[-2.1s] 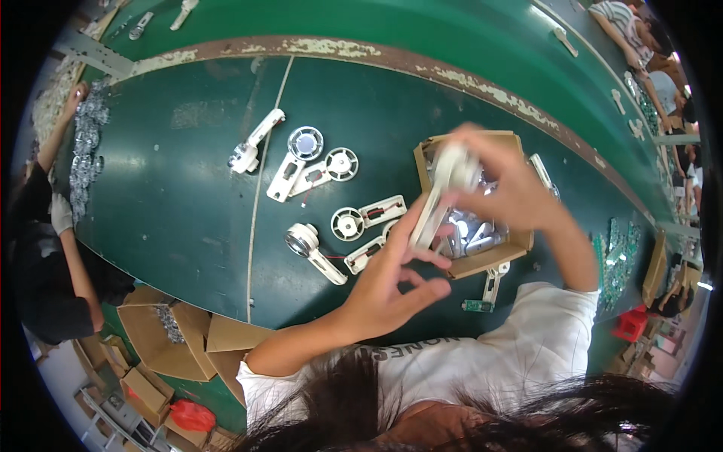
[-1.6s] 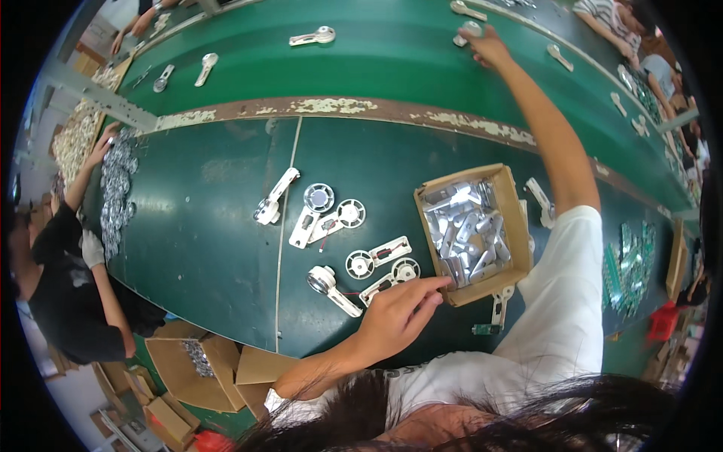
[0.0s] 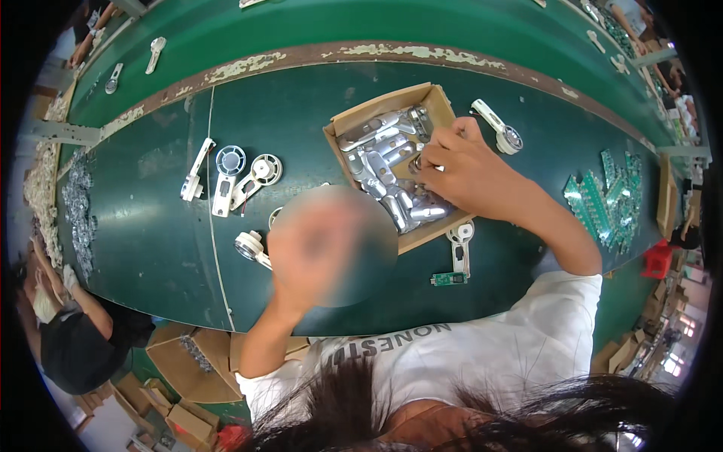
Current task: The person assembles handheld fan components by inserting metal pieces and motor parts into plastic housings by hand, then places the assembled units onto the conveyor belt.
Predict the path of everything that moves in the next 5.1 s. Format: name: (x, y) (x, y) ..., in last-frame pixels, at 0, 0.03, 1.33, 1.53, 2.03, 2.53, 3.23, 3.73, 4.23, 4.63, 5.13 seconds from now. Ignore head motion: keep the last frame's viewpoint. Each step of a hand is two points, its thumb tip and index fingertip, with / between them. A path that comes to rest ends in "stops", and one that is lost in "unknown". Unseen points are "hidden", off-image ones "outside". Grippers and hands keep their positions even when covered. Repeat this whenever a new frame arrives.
white fan housing with motor: hidden hidden hidden hidden hidden hidden outside (454, 187) (416, 244) (442, 232) (393, 229)
oval silver cover plate: hidden hidden (371, 221) (365, 226) (372, 225) (376, 226) (365, 230) (377, 239) (376, 227) (381, 236) hidden
left hand: (350, 222)/(350, 206) (355, 226)/(354, 210) (372, 239)/(371, 209) (367, 238)/(369, 210) (371, 243)/(381, 235) (363, 234)/(374, 231) (348, 230)/(362, 228) (361, 237)/(374, 235) (367, 236)/(382, 231) (366, 235)/(379, 232) (371, 240)/(387, 240)
right hand: (437, 181)/(427, 176) (437, 183)/(426, 177) (390, 227)/(385, 211) (388, 230)/(385, 217) (386, 244)/(388, 233) (385, 250)/(379, 214) outside (408, 184)/(403, 157) (391, 245)/(379, 227) (401, 240)/(402, 200) (356, 236)/(353, 196)

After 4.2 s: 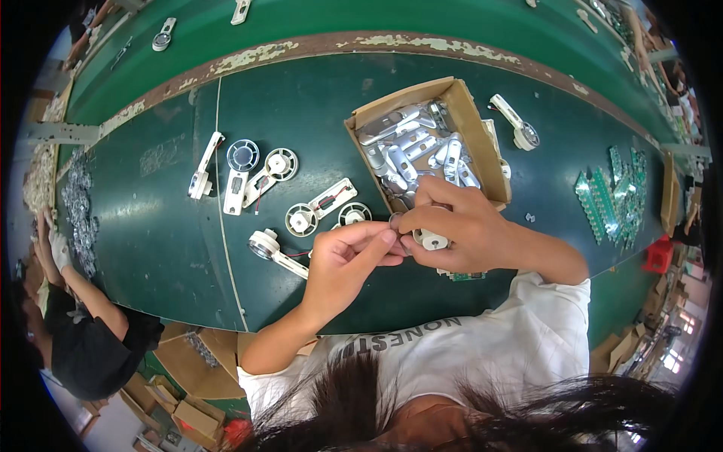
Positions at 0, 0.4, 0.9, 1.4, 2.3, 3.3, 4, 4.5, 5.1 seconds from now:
white fan housing with motor: (434, 240) (460, 228) (409, 223) (408, 219) (414, 225) (414, 214) hidden hidden hidden
left hand: (390, 234)/(403, 229) (388, 233)/(400, 230) (393, 239)/(409, 237) (390, 241)/(404, 233) (411, 258)/(409, 236) (430, 298)/(425, 218) (399, 245)/(413, 226) (401, 234)/(411, 217) (428, 179)/(425, 170)
right hand: (412, 244)/(402, 226) (428, 241)/(431, 200) (381, 236)/(377, 194) (380, 220)/(380, 185) (389, 219)/(385, 198) (382, 206)/(381, 188) (428, 60)/(416, 36) (523, 169)/(526, 159) (476, 157)/(474, 153)

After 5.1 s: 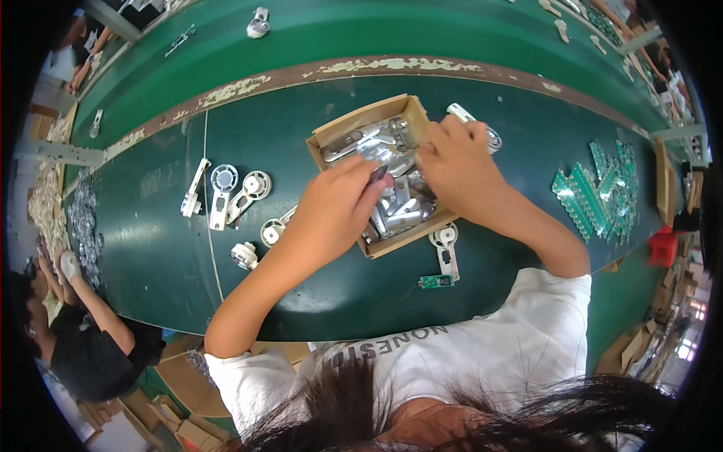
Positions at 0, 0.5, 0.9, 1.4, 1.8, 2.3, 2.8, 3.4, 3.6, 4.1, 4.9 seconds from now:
white fan housing with motor: (474, 125) (474, 125) (474, 125) (474, 125) (474, 125) (474, 125) (474, 125) (474, 125) (474, 125) (474, 125) (393, 224)
oval silver cover plate: (378, 175) (357, 221) (343, 219) (363, 227) (361, 227) (366, 227) (360, 225) (367, 229) (368, 228) (370, 238) (378, 248)
left hand: (383, 189)/(380, 182) (353, 236)/(358, 218) (343, 237)/(335, 201) (363, 242)/(361, 210) (365, 244)/(364, 210) (352, 233)/(355, 202) (353, 230)/(353, 198) (354, 231)/(357, 205) (355, 230)/(361, 205) (357, 239)/(362, 214) (362, 245)/(370, 220)
right hand: (435, 166)/(432, 162) (384, 236)/(374, 223) (379, 231)/(375, 220) (378, 230)/(376, 222) (372, 232)/(375, 220) (391, 211)/(396, 204) (379, 226)/(367, 218) (384, 225)/(394, 223) (387, 237)/(384, 226) (494, 156)/(501, 126) (377, 236)/(377, 183)

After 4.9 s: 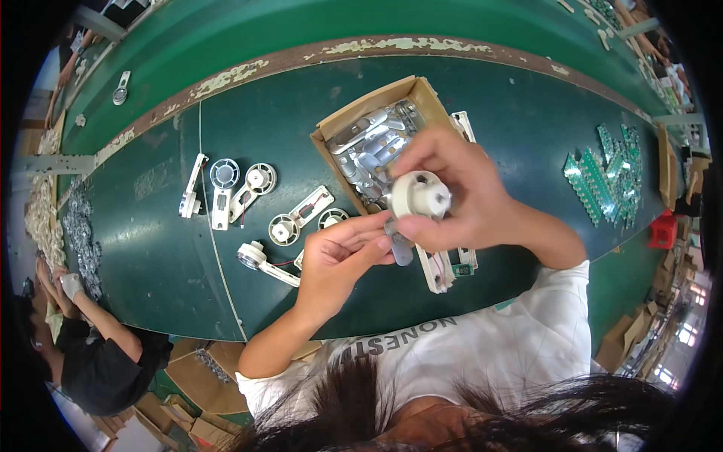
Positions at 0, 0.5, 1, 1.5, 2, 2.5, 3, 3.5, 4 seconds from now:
white fan housing with motor: (425, 220) (402, 225) (395, 225) (389, 229) (384, 215) (392, 212) (395, 213) (402, 219) (394, 218)
left hand: (382, 240)/(388, 211) (386, 246)/(396, 223) (394, 253)/(396, 225) (388, 255)/(349, 206) (380, 242)/(335, 182) (403, 274)/(393, 239) (406, 271)/(385, 255) (416, 272)/(395, 256) (408, 272)/(386, 261)
right hand: (403, 232)/(400, 173) (384, 224)/(372, 195) (378, 224)/(366, 195) (377, 229)/(361, 198) (381, 221)/(373, 182) (389, 216)/(391, 194) (390, 218)/(392, 194) (397, 224)/(396, 193) (392, 219)/(392, 189)

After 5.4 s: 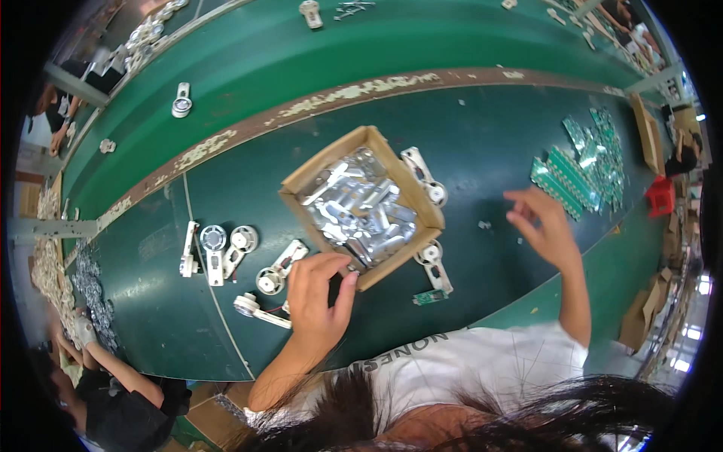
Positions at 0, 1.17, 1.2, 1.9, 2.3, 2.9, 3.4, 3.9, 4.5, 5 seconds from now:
white fan housing with motor: hidden hidden hidden hidden hidden hidden (257, 59) (370, 118) (315, 109) (370, 168)
oval silver cover plate: hidden (367, 215) (366, 216) (406, 281) (400, 295) (401, 294) (348, 279) (344, 266) (347, 269) (352, 268)
left hand: (351, 275)/(344, 261) (363, 208)/(357, 208) (363, 210)/(356, 211) (400, 292)/(402, 273) (394, 301)/(397, 298) (402, 304)/(398, 296) (345, 279)/(348, 280) (335, 264)/(348, 265) (338, 268)/(349, 265) (337, 267)/(355, 260)
right hand: (513, 216)/(510, 199) (455, 251)/(451, 236) (452, 252)/(449, 237) (415, 289)/(418, 283) (413, 298)/(406, 295) (412, 294)/(406, 292) (288, 68)/(253, 71) (313, 34)/(315, 30) (335, 123)/(316, 99) (359, 151)/(360, 133)

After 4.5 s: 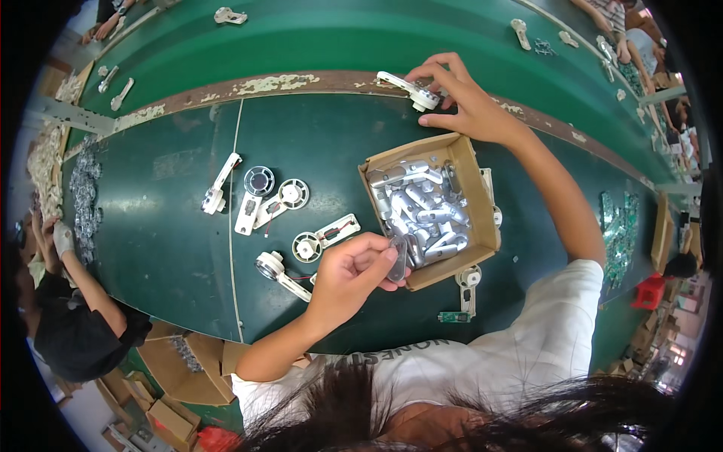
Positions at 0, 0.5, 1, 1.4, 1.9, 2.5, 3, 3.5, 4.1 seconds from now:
white fan housing with motor: (412, 92) (487, 177) (421, 251) (418, 250) (418, 254) (418, 255) (430, 254) (436, 90) hidden
right hand: (425, 113)/(415, 83) (477, 156)/(481, 140) (396, 250)/(402, 227) (396, 242)/(402, 223) (397, 241)/(399, 224) (402, 231)/(406, 221) (416, 229)/(422, 214) (415, 71)/(421, 65) (596, 51)/outside

